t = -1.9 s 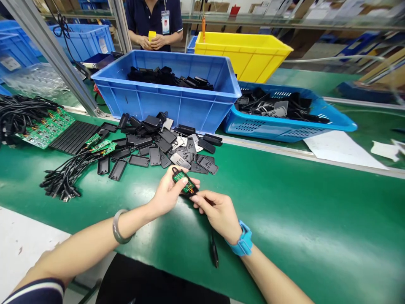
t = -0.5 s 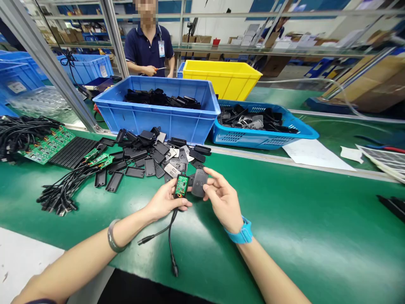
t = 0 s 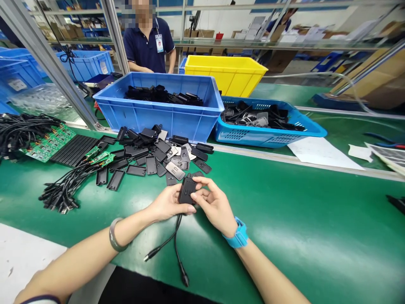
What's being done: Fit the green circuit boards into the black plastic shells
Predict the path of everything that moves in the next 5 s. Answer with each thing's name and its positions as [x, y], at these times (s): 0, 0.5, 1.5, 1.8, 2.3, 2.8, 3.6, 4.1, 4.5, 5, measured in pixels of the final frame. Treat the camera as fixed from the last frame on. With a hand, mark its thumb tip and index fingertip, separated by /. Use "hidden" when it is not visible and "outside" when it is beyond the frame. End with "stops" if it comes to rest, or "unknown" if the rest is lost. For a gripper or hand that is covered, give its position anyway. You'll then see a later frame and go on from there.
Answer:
black shell with cabled circuit board: [186, 192] [188, 194] [258, 178] stops
green circuit board with cables: hidden hidden [84, 144] [210, 181] [212, 180] [186, 188] [182, 185] [180, 188] stops
black plastic shell: hidden hidden hidden hidden [162, 160] [179, 181] [182, 187] stops
left hand: [198, 210]/[197, 191] [196, 208]/[194, 180] [66, 160]/[73, 154] [158, 175]/[161, 168] [166, 168]/[165, 158] [181, 180]/[186, 175] [187, 188]/[186, 175] [186, 183]/[184, 177] [185, 181]/[182, 176] [185, 182]/[180, 180]
right hand: [192, 194]/[193, 180] [193, 189]/[189, 184] [199, 190]/[193, 182] [203, 193]/[186, 179] [205, 197]/[195, 182] [196, 198]/[196, 195] [194, 198]/[197, 197] [190, 200]/[193, 201] [187, 204]/[195, 213] [187, 202]/[195, 215]

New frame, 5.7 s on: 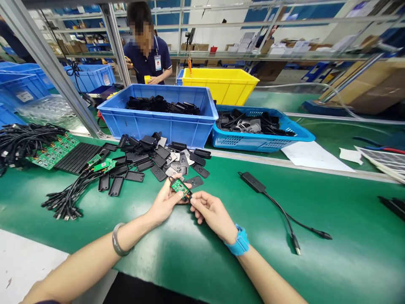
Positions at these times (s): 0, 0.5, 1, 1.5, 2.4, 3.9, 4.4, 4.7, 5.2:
green circuit board with cables: [181, 189] [194, 186] [183, 191] [182, 190] [179, 193] [184, 192] hidden hidden hidden
black plastic shell: [181, 190] [180, 188] [181, 189] [181, 190] [179, 193] [183, 194] [188, 196] [187, 197] [192, 190]
black plastic cover: [195, 182] [195, 182] [195, 182] [195, 182] [195, 182] [194, 195] [189, 195] [188, 196] [192, 188]
left hand: [187, 191]/[182, 177] [181, 187]/[183, 179] [188, 197]/[186, 180] [188, 196]/[186, 181] [183, 187]/[179, 184] [195, 212]/[193, 191] [197, 218]/[196, 198] [196, 214]/[196, 193] [198, 221]/[187, 178]
right hand: [189, 199]/[188, 202] [206, 195]/[198, 185] [196, 204]/[188, 191] [193, 205]/[187, 194] [186, 203]/[187, 216] [200, 189]/[199, 183] [196, 191]/[197, 187] [195, 189]/[191, 187] [188, 197]/[192, 176]

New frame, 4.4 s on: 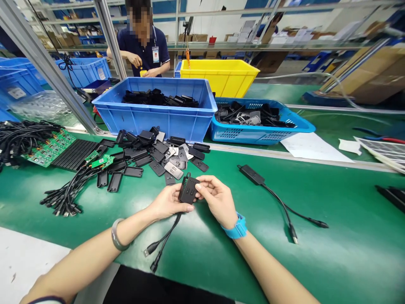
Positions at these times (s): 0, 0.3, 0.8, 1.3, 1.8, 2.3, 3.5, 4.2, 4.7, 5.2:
black plastic shell: [187, 190] [186, 191] [191, 183] [242, 171] [259, 172] stops
green circuit board with cables: hidden hidden hidden hidden hidden [89, 161] [191, 171] [179, 179] [177, 182] [177, 181]
black plastic shell: hidden hidden hidden hidden hidden hidden [173, 167] [178, 179] stops
left hand: [196, 211]/[196, 191] [196, 207]/[196, 187] [198, 214]/[186, 173] [191, 208]/[192, 179] [114, 165]/[121, 157] [72, 178]/[75, 172] [174, 174]/[173, 160] [182, 180]/[183, 169] [180, 176]/[178, 173] [181, 177]/[179, 173]
right hand: [195, 185]/[196, 181] [195, 183]/[191, 181] [188, 191]/[192, 170] [243, 177]/[248, 165] [229, 172]/[231, 158] [193, 189]/[186, 180] [208, 182]/[201, 177] [190, 191]/[195, 191] [184, 197]/[188, 207] [184, 193]/[188, 207]

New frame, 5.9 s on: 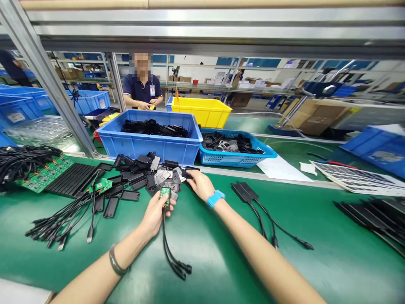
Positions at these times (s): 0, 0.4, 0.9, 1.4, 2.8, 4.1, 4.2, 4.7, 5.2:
green circuit board with cables: [165, 198] [173, 199] [177, 202] hidden hidden hidden hidden hidden hidden
black plastic shell: [165, 198] [173, 200] [177, 203] [184, 208] [227, 191] [235, 192] stops
black plastic cover: [187, 174] [192, 183] [187, 202] [186, 207] hidden hidden hidden hidden hidden
green circuit board with cables: hidden hidden hidden hidden hidden [196, 193] [203, 189] [188, 199] [180, 207]
black plastic shell: hidden hidden hidden hidden hidden hidden [154, 183] [175, 197] [175, 205]
left hand: [171, 192]/[172, 193] [182, 206]/[179, 198] [187, 211]/[184, 199] [193, 228]/[193, 211] [193, 239]/[195, 211] [155, 196]/[163, 192] [157, 186]/[154, 182] [177, 203]/[176, 193] [184, 215]/[181, 201]
right hand: [189, 180]/[184, 176] [195, 180]/[188, 176] [190, 206]/[189, 189] [190, 202]/[192, 201] [222, 203]/[217, 191] [201, 199]/[186, 194] [207, 194]/[194, 195] [201, 210]/[189, 198] [193, 212]/[182, 202]

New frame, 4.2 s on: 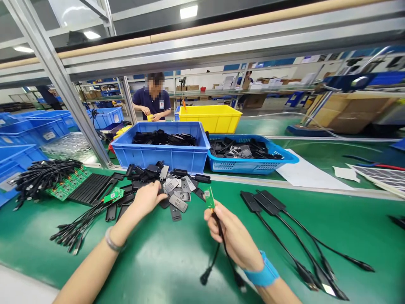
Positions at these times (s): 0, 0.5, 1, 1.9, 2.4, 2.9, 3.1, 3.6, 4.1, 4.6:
green circuit board with cables: [210, 198] [196, 209] [188, 217] [182, 218] [182, 218] [180, 215] [178, 213] [175, 208] [186, 214] [186, 220]
black plastic shell: [162, 193] [183, 207] [182, 215] [183, 219] [182, 219] [180, 216] [178, 214] [175, 209] [185, 216] [187, 219]
black plastic cover: hidden [202, 196] [202, 196] [202, 196] [202, 196] [202, 196] [202, 196] [202, 196] [207, 206] [193, 218]
left hand: [166, 195]/[162, 191] [185, 213]/[184, 202] [192, 225]/[189, 211] [186, 211]/[184, 210] [184, 211]/[182, 210] [183, 211]/[181, 209] [180, 210]/[179, 208] [179, 203]/[178, 204] [195, 228]/[190, 208] [200, 234]/[195, 217]
right hand: [215, 204]/[202, 205] [209, 221]/[197, 208] [201, 223]/[190, 212] [191, 228]/[196, 238] [189, 226]/[193, 239] [189, 221]/[192, 234] [187, 220]/[193, 234] [188, 214]/[187, 215] [212, 209]/[206, 199] [199, 218]/[194, 203]

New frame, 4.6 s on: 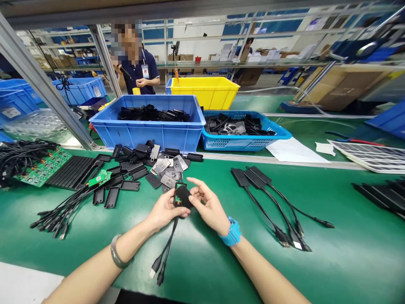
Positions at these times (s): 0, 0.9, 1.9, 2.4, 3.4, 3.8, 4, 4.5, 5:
black shell with cabled circuit board: [261, 176] [261, 176] [261, 176] [261, 176] [341, 185] hidden hidden hidden hidden
black plastic shell: [179, 197] [182, 198] [224, 178] [225, 180] [301, 181] [327, 187] hidden hidden hidden
left hand: [192, 210]/[187, 194] [193, 212]/[190, 197] [189, 215]/[183, 186] [189, 216]/[184, 188] unknown
right hand: [191, 196]/[186, 181] [187, 195]/[189, 188] [225, 182]/[226, 171] [229, 188]/[230, 176] [294, 185]/[319, 177] [326, 193]/[345, 185] [281, 182]/[292, 172] [163, 216]/[156, 208] [167, 217]/[160, 217]

